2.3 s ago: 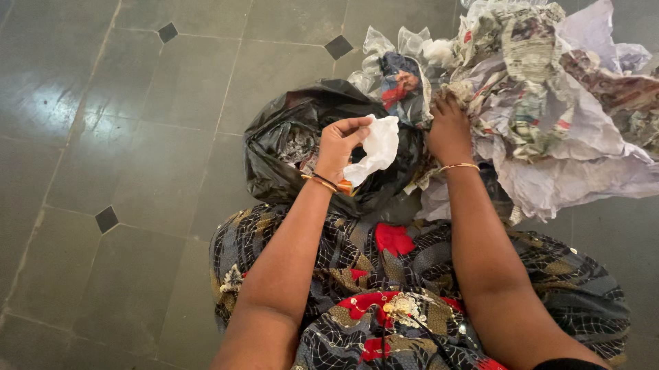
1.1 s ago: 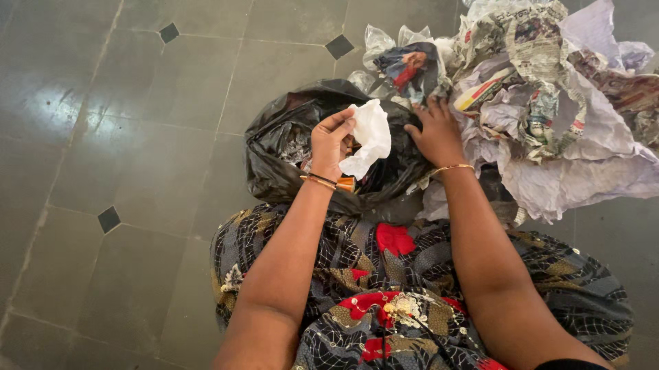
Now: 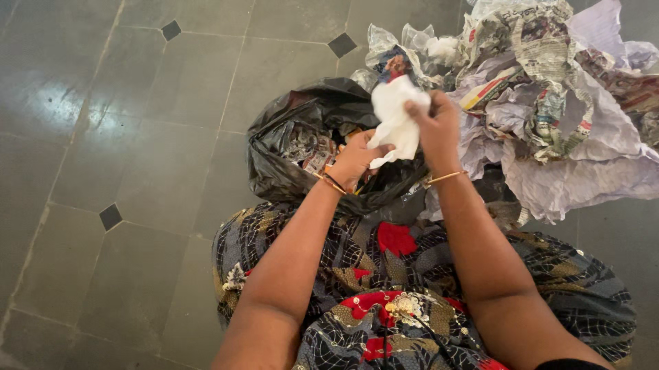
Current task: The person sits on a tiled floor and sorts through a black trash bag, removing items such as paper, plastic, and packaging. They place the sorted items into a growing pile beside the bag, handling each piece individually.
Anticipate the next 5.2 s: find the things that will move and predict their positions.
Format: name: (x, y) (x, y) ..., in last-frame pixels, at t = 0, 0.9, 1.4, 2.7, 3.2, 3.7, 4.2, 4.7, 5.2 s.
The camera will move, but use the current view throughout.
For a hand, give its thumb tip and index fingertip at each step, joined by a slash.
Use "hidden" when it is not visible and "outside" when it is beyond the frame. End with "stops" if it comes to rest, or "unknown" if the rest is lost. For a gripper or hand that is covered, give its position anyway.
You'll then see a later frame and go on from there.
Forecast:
white tissue: (397, 115) (497, 90) (428, 116) stops
long crumpled newspaper sheet: (305, 145) (316, 143) (319, 144) (463, 119) (548, 106) (481, 123) (480, 107) stops
orange paper cup: hidden (351, 156) (351, 156) (351, 156) (351, 156) (351, 156) (366, 161) (382, 128) (375, 135)
left hand: (393, 148)/(394, 140) (335, 165)/(328, 156) (334, 149)/(327, 152) (401, 160)/(398, 160) (350, 166)/(348, 156) (342, 173)/(340, 169) (369, 165)/(361, 158) (374, 131)/(381, 129) (368, 130)/(375, 137)
right hand: (407, 104)/(413, 105) (500, 107)/(508, 87) (514, 83)/(538, 63) (562, 72)/(580, 78) (637, 82)/outside (515, 103)/(539, 82) (460, 94)/(466, 80) (391, 126)/(394, 120) (377, 147)/(378, 138)

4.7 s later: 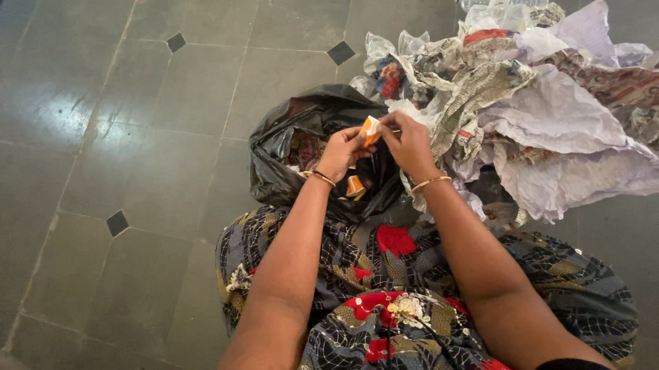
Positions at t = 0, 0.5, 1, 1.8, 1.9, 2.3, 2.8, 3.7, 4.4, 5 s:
orange paper cup: (371, 131) (364, 138) (370, 139) (361, 152) (373, 140) (514, 64) (492, 98) stops
orange paper cup: (354, 186) (354, 186) (354, 186) (354, 186) (354, 186) hidden hidden (358, 142) stops
left hand: (364, 133)/(371, 131) (358, 133)/(365, 139) (369, 138)/(370, 140) (361, 150)/(367, 144) (363, 141)/(369, 139) (357, 193)/(361, 182) (354, 200)/(360, 183) (362, 140)/(361, 141) (355, 132)/(363, 134) (366, 142)/(364, 132)
right hand: (380, 128)/(383, 123) (366, 150)/(367, 140) (371, 151)/(376, 144) (368, 161)/(372, 155) (376, 149)/(383, 145) (513, 81)/(515, 71) (414, 114)/(411, 112) (362, 161)/(365, 135) (369, 159)/(366, 148) (369, 158)/(367, 144)

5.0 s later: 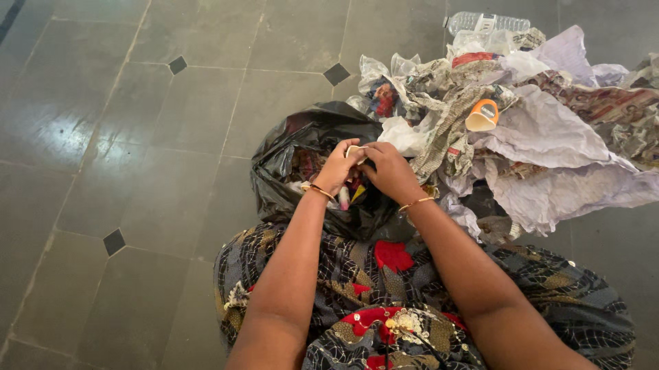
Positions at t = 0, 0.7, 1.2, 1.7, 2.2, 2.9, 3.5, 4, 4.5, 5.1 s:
orange paper cup: (355, 152) (446, 91) (428, 86) stops
pink and white bottle: (344, 198) hidden hidden (357, 154) (347, 165) (484, 86) (522, 108) stops
orange paper cup: hidden (347, 164) (347, 164) (347, 164) (347, 164) (347, 164) hidden hidden (352, 151) (351, 158)
left hand: (362, 152)/(360, 142) (351, 192)/(345, 185) (355, 187)/(347, 184) (346, 139)/(351, 141) (333, 140)/(337, 151) (344, 166)/(341, 159) (358, 183)/(345, 179) (356, 184)/(346, 178) (349, 143)/(357, 145) (342, 137)/(359, 152)
right hand: (365, 168)/(363, 154) (449, 106)/(456, 114) (475, 94)/(486, 82) (362, 159)/(364, 140) (348, 171)/(351, 167) (488, 98)/(493, 78) (483, 97)/(475, 92) (413, 123)/(408, 119) (378, 148)/(379, 136) (359, 165)/(358, 159)

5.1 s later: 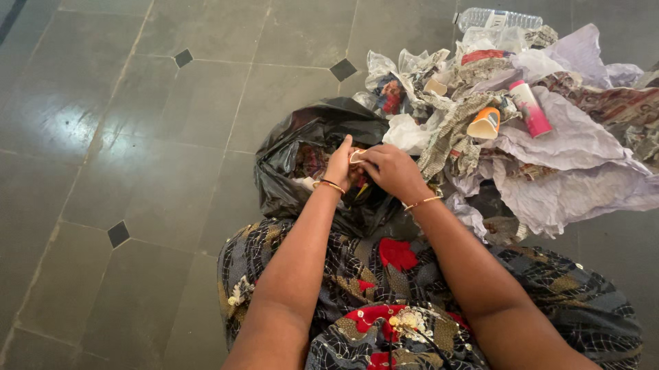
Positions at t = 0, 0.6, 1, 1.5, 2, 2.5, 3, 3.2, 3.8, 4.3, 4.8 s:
orange paper cup: (357, 157) (359, 154) (361, 157) (432, 99) (467, 82) (467, 82) (467, 82) (467, 82) (467, 82) hidden hidden
red printed newspaper sheet: (311, 161) (311, 161) (311, 161) (311, 161) (311, 161) (313, 158) (315, 159) (315, 155) (358, 175) (411, 146) (626, 55)
left hand: (347, 136)/(364, 152) (346, 132)/(363, 153) (350, 137)/(362, 157) (350, 143)/(347, 147) (337, 174)/(333, 165) (337, 165)/(326, 163) (328, 167)/(320, 161) (333, 156)/(331, 155) (372, 152)/(372, 143) (381, 159)/(384, 157) (356, 176)/(351, 159)
right hand: (365, 164)/(364, 158) (360, 166)/(359, 160) (365, 174)/(361, 172) (427, 113)/(436, 115) (477, 102)/(478, 91) (428, 116)/(427, 109) (425, 116)/(425, 112) (418, 121)/(417, 116) (382, 150)/(378, 139) (456, 113)/(453, 103) (627, 92)/(654, 90)

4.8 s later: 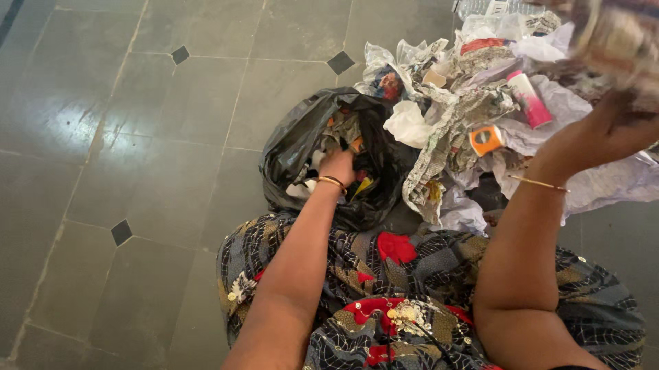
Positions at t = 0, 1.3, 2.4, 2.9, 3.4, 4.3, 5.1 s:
red printed newspaper sheet: (613, 43) (532, 62) stops
white tissue: (318, 158) (372, 145) (515, 58) (502, 67) stops
newspaper piece with yellow patch: hidden hidden hidden hidden (357, 136) (402, 133) (419, 117)
left hand: (356, 174)/(351, 157) (364, 151)/(369, 134) (366, 147)/(366, 143) (347, 186)/(346, 178) (354, 134)/(350, 134) (392, 159)/(395, 155) (374, 139)/(378, 140)
right hand: (622, 81)/(649, 78) (366, 162)/(370, 122) (528, 79)/(554, 66) (533, 78)/(539, 70) (417, 116)/(418, 107) (440, 97)/(435, 95) (488, 75)/(494, 56)

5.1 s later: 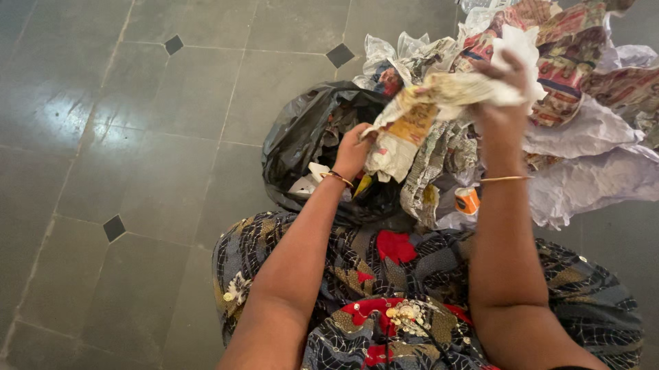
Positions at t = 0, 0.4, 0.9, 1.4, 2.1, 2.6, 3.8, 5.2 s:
newspaper piece with yellow patch: (422, 113) (374, 151) (435, 115) (532, 61) (485, 65) (489, 66) stops
crumpled newspaper piece: (338, 125) (338, 125) (338, 125) (338, 125) (335, 123) (337, 127) (370, 146) (477, 110)
left hand: (375, 134)/(379, 135) (378, 133)/(384, 125) (408, 173)/(410, 169) (389, 158)/(391, 154) (341, 151)/(343, 142) (349, 148)/(338, 127) (370, 140)/(374, 117) (385, 145)/(381, 142)
right hand: (494, 71)/(500, 51) (392, 130)/(393, 105) (477, 86)/(484, 78) (553, 91)/(609, 59) (469, 105)/(487, 84) (497, 87)/(500, 82) (382, 138)/(373, 136) (572, 73)/(560, 67)

